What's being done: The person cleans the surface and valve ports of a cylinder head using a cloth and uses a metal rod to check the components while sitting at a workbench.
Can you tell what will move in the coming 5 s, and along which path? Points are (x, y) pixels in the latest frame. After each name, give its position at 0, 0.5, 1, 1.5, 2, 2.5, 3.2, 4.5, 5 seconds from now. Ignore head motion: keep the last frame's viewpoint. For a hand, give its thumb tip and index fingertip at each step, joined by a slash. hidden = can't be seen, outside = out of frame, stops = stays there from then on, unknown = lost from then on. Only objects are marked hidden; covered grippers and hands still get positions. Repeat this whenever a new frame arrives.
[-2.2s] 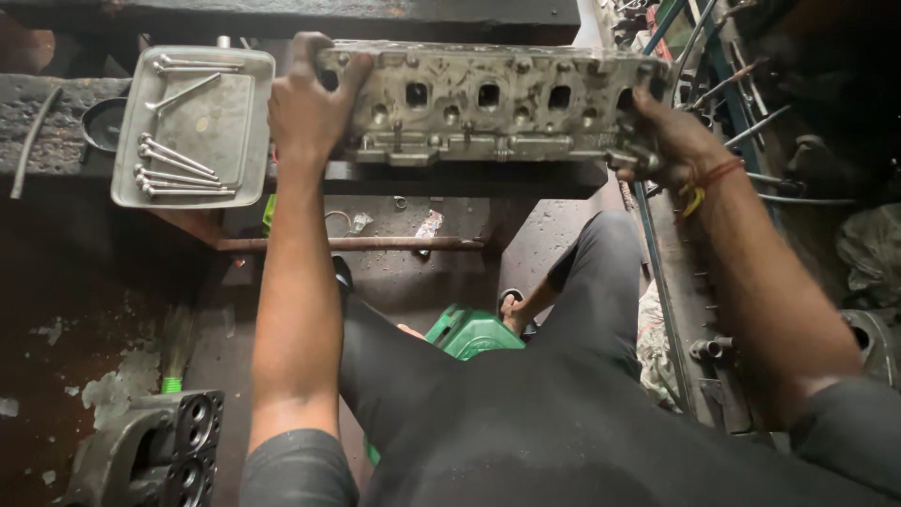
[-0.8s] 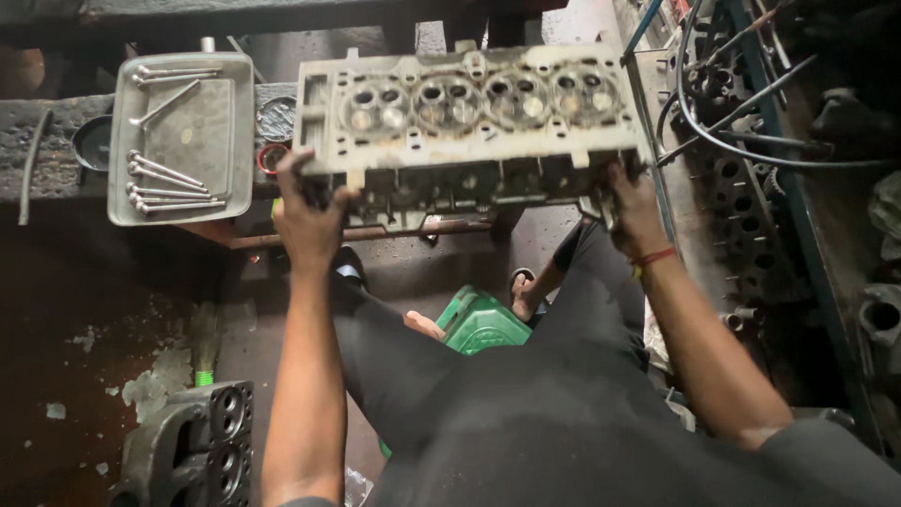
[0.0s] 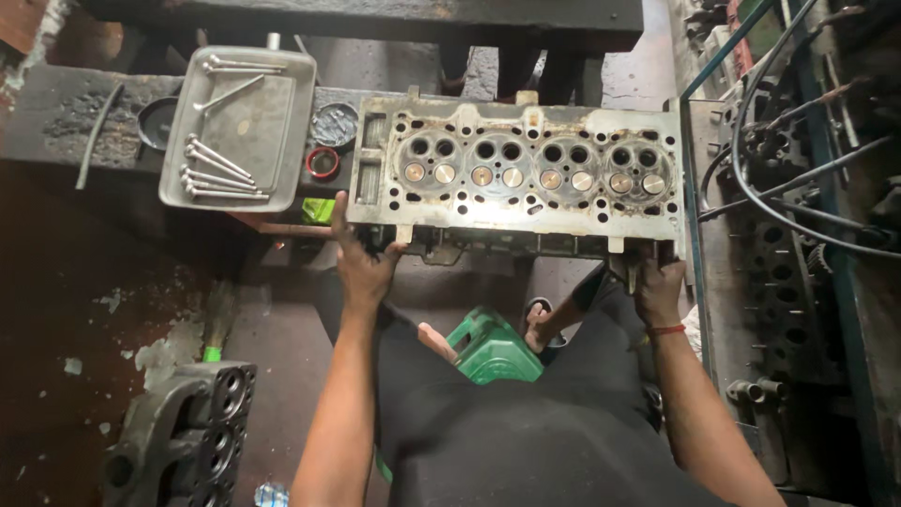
aluminium cylinder head: (517, 173) (495, 188) (499, 208) (514, 200) (518, 196) (525, 190) (510, 167) stops
grey plastic tray of engine valves: (238, 130) (238, 130) (238, 130) (238, 130) (238, 130) (238, 130) (242, 138) (62, 89) (40, 89)
thin black rod: hidden hidden hidden hidden hidden hidden hidden (192, 144) (222, 133)
left hand: (402, 247)/(337, 198) (309, 227)/(322, 216) (342, 230)/(352, 227) (369, 220)/(386, 218) (370, 219)/(372, 221) (325, 235)/(327, 238) (226, 208)/(234, 207) (57, 178)/(62, 165) (43, 193)/(45, 180)
right hand: (645, 252)/(637, 262) (634, 287)/(634, 281) (630, 320)/(629, 301) (634, 327)/(634, 303) (638, 289)/(649, 265) (649, 262)/(647, 262) (652, 254)/(643, 257) (314, 269)/(315, 274) (222, 177)/(226, 195)

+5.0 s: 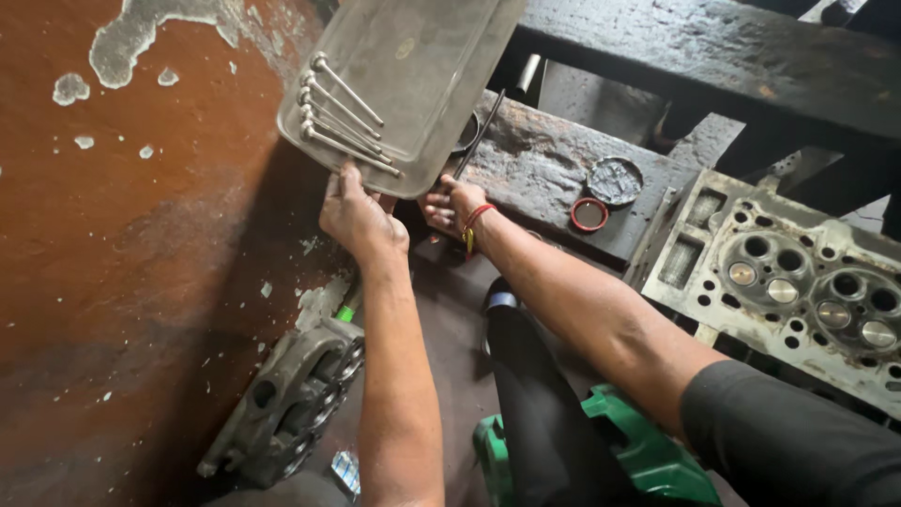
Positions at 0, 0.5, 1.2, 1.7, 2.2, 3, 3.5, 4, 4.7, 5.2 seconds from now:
grey plastic tray of engine valves: (405, 68) (436, 139) (502, 159) (518, 152) stops
thin black rod: (476, 141) (607, 275) (764, 443) (785, 486) outside outside (545, 436) (673, 505) outside outside
left hand: (347, 162)/(351, 148) (378, 226)/(390, 220) (448, 215)/(456, 210) (473, 312)/(485, 301) (816, 505)/outside (577, 384)/(593, 420) (556, 375)/(539, 341) (545, 332)/(521, 315) outside outside
right hand: (444, 177)/(436, 193) (559, 331)/(537, 341) (696, 501)/(661, 493) outside outside outside outside outside outside (839, 453)/(813, 435)

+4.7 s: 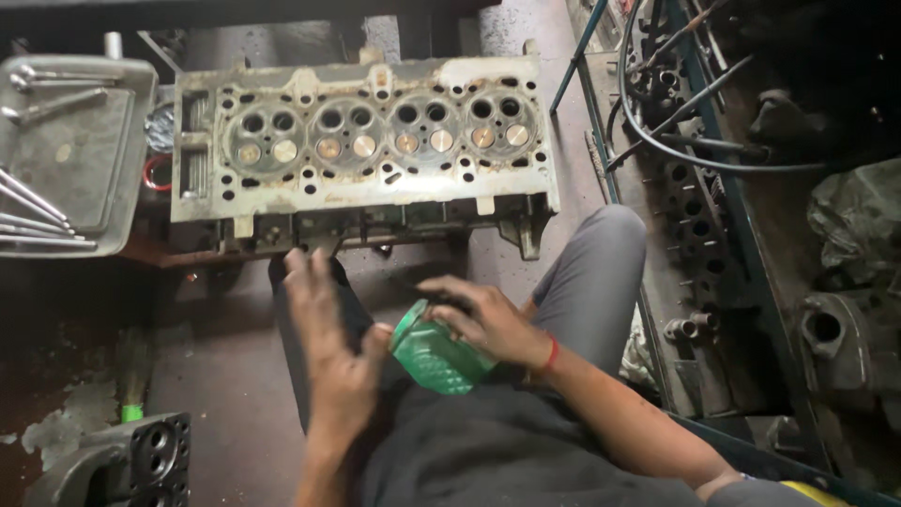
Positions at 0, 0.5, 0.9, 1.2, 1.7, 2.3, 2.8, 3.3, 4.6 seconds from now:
thin black rod: (448, 297) (508, 257) (504, 253) (496, 246) (484, 235) hidden hidden hidden (487, 235)
left hand: (378, 322)/(317, 261) (468, 51)/(449, 51) unknown
right hand: (441, 316)/(428, 288) (497, 221)/(484, 221) (492, 222)/(483, 218) (511, 193)/(493, 191) (478, 217)/(487, 190) (486, 212)/(496, 186) (489, 207)/(503, 179) (489, 212)/(500, 183) (485, 218)/(498, 188)

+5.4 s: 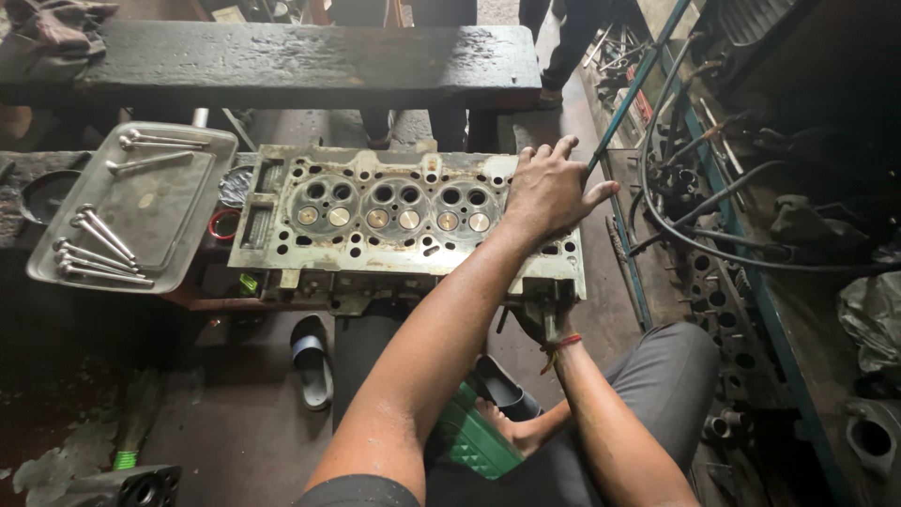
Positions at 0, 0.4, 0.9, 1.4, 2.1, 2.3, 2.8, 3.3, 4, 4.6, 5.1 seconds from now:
left hand: (619, 189)/(577, 190) (618, 191)/(581, 191) (621, 191)/(580, 193) (619, 192)/(581, 189) (482, 140)/(469, 140) (469, 132)/(488, 112) (567, 220)/(562, 195) (555, 238)/(557, 155) (557, 236)/(553, 150) (557, 233)/(553, 160) (543, 238)/(552, 158)

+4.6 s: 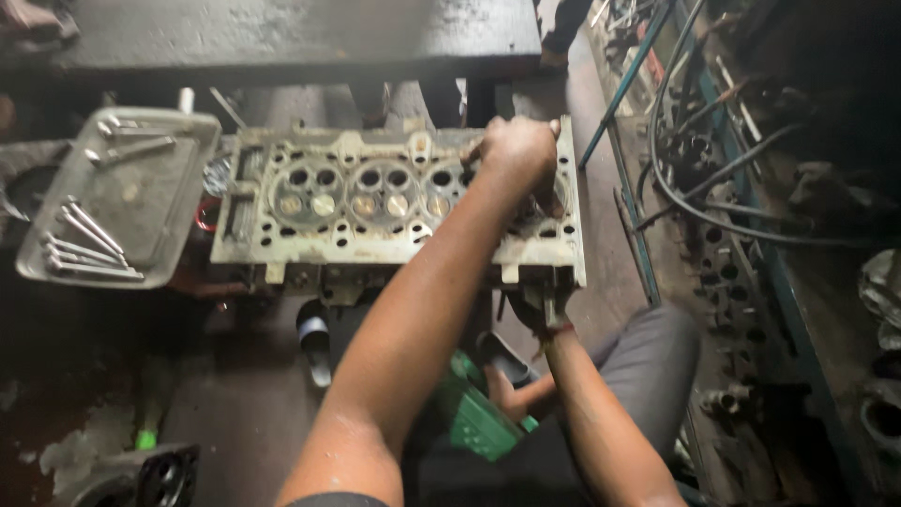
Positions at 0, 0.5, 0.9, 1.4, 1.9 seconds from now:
left hand: (556, 217)/(551, 136) (540, 223)/(550, 134) stops

